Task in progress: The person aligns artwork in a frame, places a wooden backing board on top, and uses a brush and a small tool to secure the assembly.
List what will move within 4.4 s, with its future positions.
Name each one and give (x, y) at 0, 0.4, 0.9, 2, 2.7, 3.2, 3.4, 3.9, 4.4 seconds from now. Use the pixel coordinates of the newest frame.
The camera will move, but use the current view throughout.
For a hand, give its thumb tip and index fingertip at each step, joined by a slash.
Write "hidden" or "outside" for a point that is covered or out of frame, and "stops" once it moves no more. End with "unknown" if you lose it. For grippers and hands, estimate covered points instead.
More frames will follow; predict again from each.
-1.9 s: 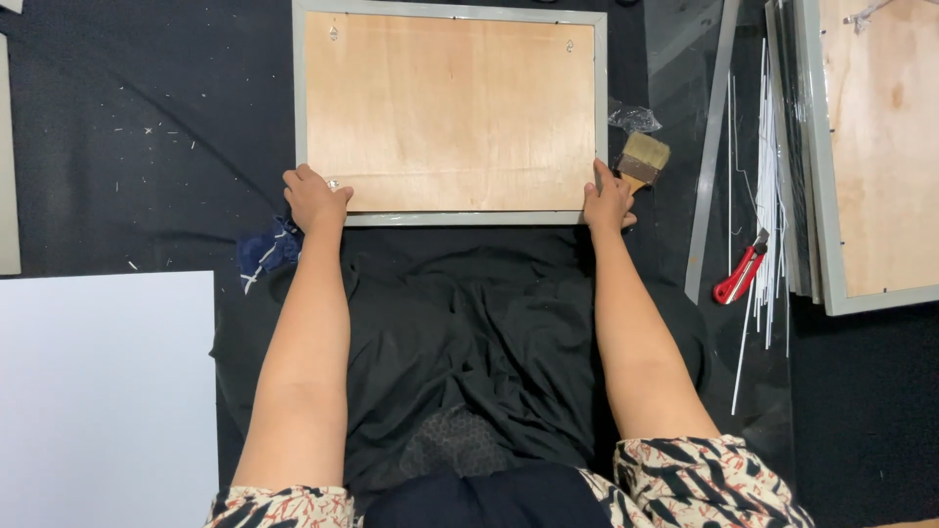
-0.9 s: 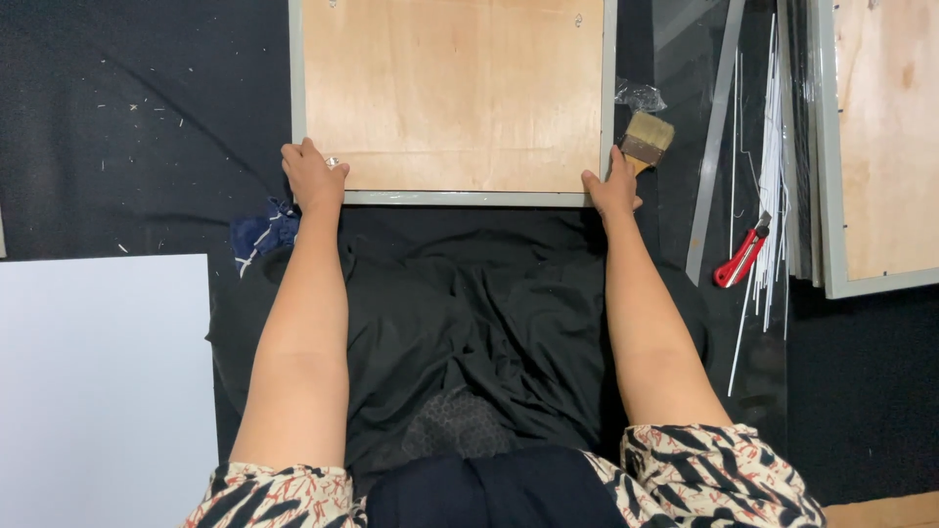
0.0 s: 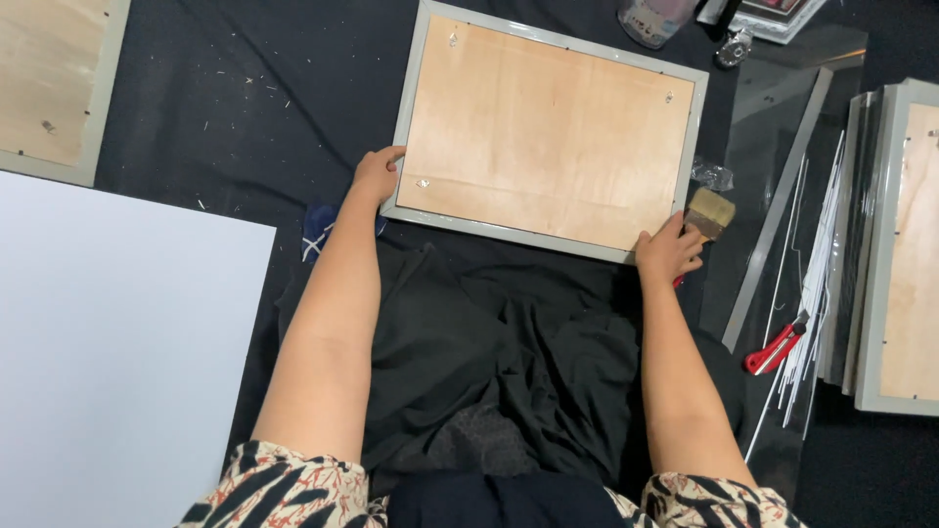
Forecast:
gray picture frame with wooden backing board: (544, 133) (539, 131) (525, 124) (531, 124) (533, 119) (536, 118) (537, 117) (540, 127) (551, 145)
left hand: (390, 170)/(404, 151) (394, 156)/(412, 142) (401, 152)/(389, 141) (396, 127)/(387, 130) (423, 71)/(404, 70) (425, 63)/(406, 73) (425, 63)/(407, 73) (419, 104)/(409, 79) (427, 121)/(417, 88)
right hand: (645, 234)/(682, 213) (429, 204)/(413, 195) (395, 201)/(397, 180) (397, 199)/(397, 183) (395, 181)/(395, 178) (394, 195)/(400, 184) (394, 195)/(401, 184) (399, 196)/(394, 173) (667, 230)/(690, 224)

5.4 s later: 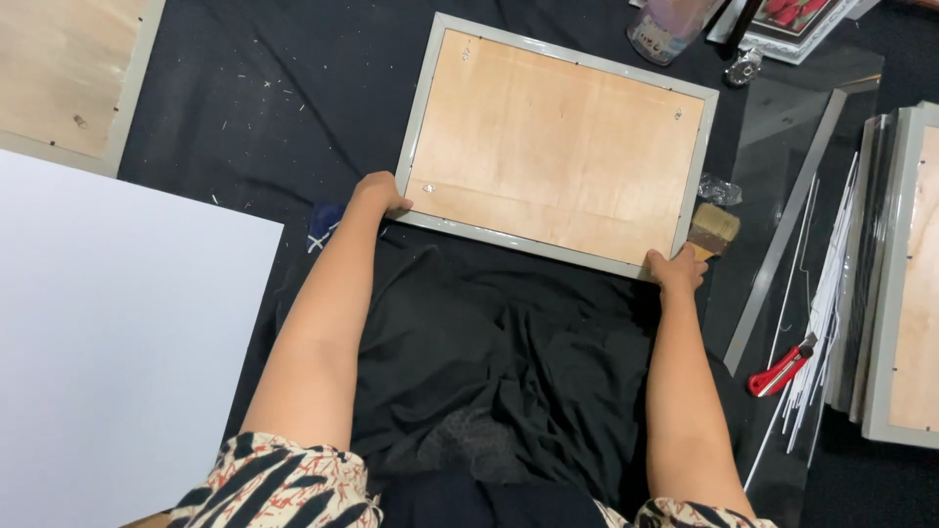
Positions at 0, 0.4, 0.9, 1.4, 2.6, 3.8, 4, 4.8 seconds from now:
paintbrush with red-tipped handle: (707, 242) (707, 242) (707, 242) (707, 242) (707, 242) (697, 258) (661, 260) (592, 276)
left hand: (409, 206)/(388, 187) (407, 186)/(376, 171) (432, 171)/(385, 160) (443, 185)/(435, 132) (536, 237)/(537, 191) (492, 252)/(503, 204) (489, 280)/(494, 230) (506, 276)/(515, 231)
right hand: (649, 249)/(688, 244) (631, 254)/(675, 244) (629, 247)/(678, 244) (611, 228)/(636, 199) (620, 228)/(619, 222) (680, 261)/(686, 254) (647, 247)/(653, 240) (535, 253)/(541, 241)

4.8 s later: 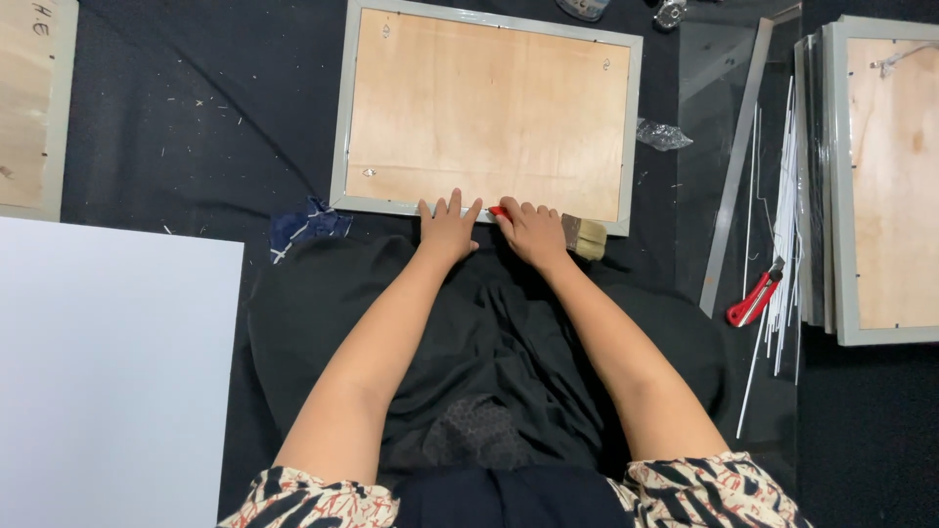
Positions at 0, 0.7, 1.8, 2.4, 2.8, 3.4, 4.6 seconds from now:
paintbrush with red-tipped handle: (558, 230) (553, 225) (555, 217) (460, 216) (454, 213) (449, 207) (655, 233)
left hand: (475, 246)/(476, 201) (474, 262)/(476, 208) (479, 261)/(478, 209) (379, 191)/(364, 159) (367, 219)/(346, 175) (361, 226)/(346, 178) (497, 241)/(506, 191)
right hand: (498, 218)/(503, 206) (492, 216)/(506, 211) (488, 207)/(505, 207) (403, 212)/(418, 206) (398, 211)/(411, 200) (391, 198)/(409, 199) (591, 206)/(600, 207)

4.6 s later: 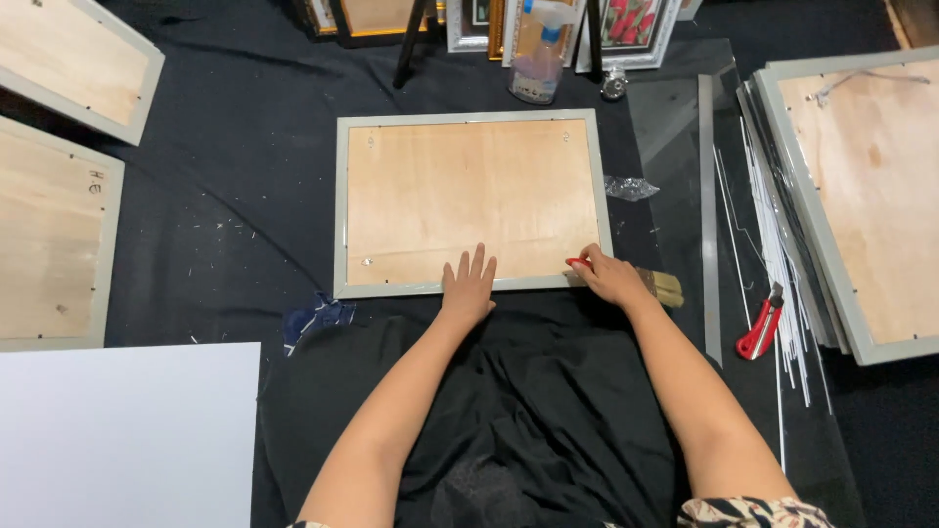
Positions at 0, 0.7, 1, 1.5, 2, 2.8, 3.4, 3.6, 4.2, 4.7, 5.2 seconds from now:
paintbrush with red-tipped handle: (634, 279) (633, 273) (635, 274) (636, 278) (638, 278) (612, 286) (602, 276) (599, 277) (611, 264) (593, 200) (594, 198)
left hand: (491, 306)/(493, 259) (500, 302)/(508, 262) (500, 304)/(508, 263) (501, 303)/(507, 263) (501, 303)/(507, 263) (509, 276)/(500, 251) (482, 260)/(459, 216) (482, 258)/(458, 214) (479, 259)/(457, 217) (480, 257)/(472, 199) (481, 260)/(474, 201)
right hand: (572, 261)/(583, 261) (570, 277)/(580, 272) (571, 274)/(583, 272) (568, 266)/(582, 274) (568, 268)/(586, 270) (610, 238)/(613, 242) (600, 227)/(609, 233) (598, 227)/(608, 232) (594, 221)/(599, 232) (592, 154)/(591, 169) (594, 144)/(601, 157)

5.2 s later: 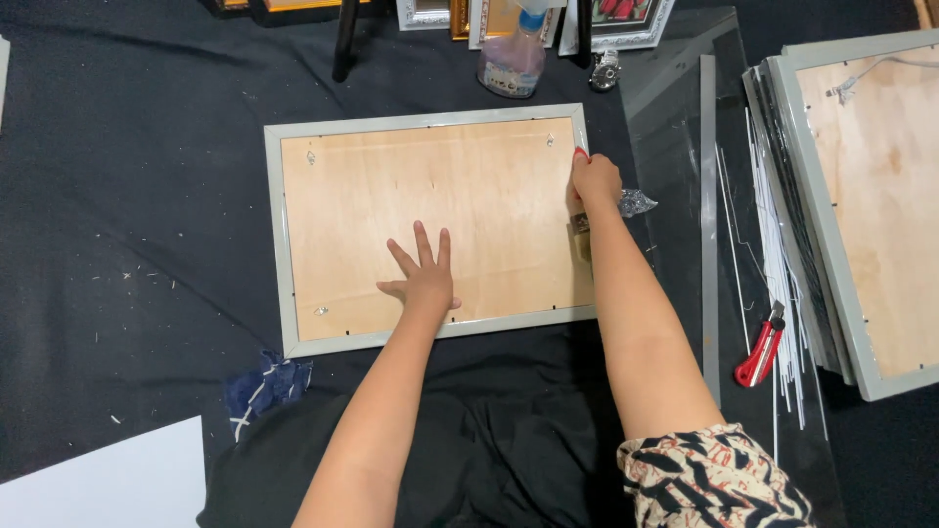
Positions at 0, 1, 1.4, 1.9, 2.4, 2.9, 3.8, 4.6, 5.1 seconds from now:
paintbrush with red-tipped handle: (581, 214) (606, 172) (606, 134) (611, 130) (612, 135) (600, 118) (508, 120) (506, 132) (446, 158)
left hand: (454, 310)/(442, 235) (455, 308)/(442, 235) (452, 307)/(442, 235) (452, 308)/(441, 236) (452, 309)/(442, 237) (449, 311)/(442, 239) (426, 300)/(442, 235) (428, 299)/(441, 234) (338, 301)/(292, 265)
right hand: (581, 152)/(589, 163) (560, 140)/(574, 142) (544, 111)/(552, 115) (545, 119)/(552, 120) (548, 122)/(557, 123) (532, 126)/(543, 120) (440, 126)/(454, 125) (446, 139)/(454, 133) (380, 149)/(394, 145)

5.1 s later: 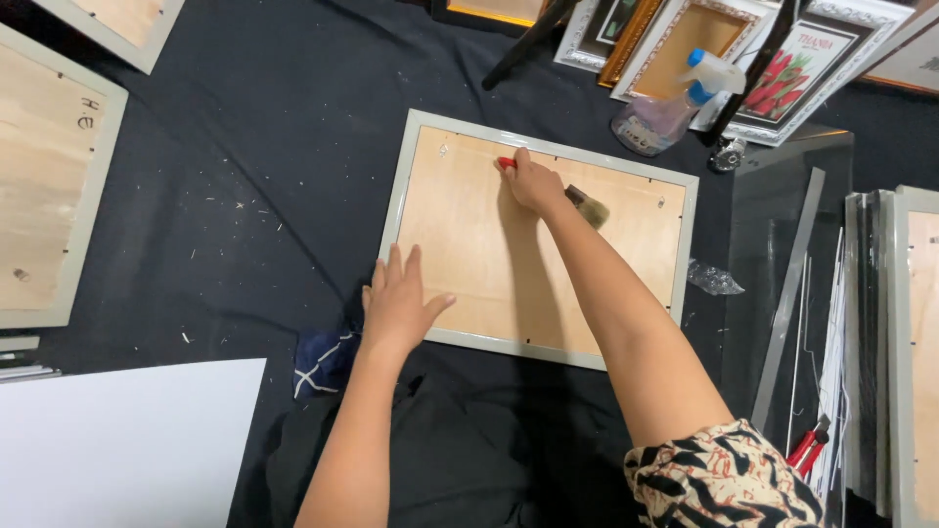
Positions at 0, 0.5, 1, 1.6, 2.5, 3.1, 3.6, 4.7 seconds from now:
paintbrush with red-tipped handle: (562, 192) (529, 156) (529, 155) (494, 167) (466, 143) (492, 196) (488, 200) (469, 253)
left hand: (454, 297)/(414, 250) (451, 273)/(413, 246) (451, 275)/(413, 248) (450, 277)/(413, 249) (457, 277)/(413, 247) (449, 282)/(415, 247) (439, 271)/(415, 247) (377, 271)/(386, 257)
right hand: (506, 166)/(516, 165) (470, 130)/(480, 134) (468, 139)/(479, 138) (433, 165)/(438, 157) (421, 177)/(424, 172) (429, 181)/(437, 178) (429, 189)/(432, 181) (414, 261)/(415, 257)

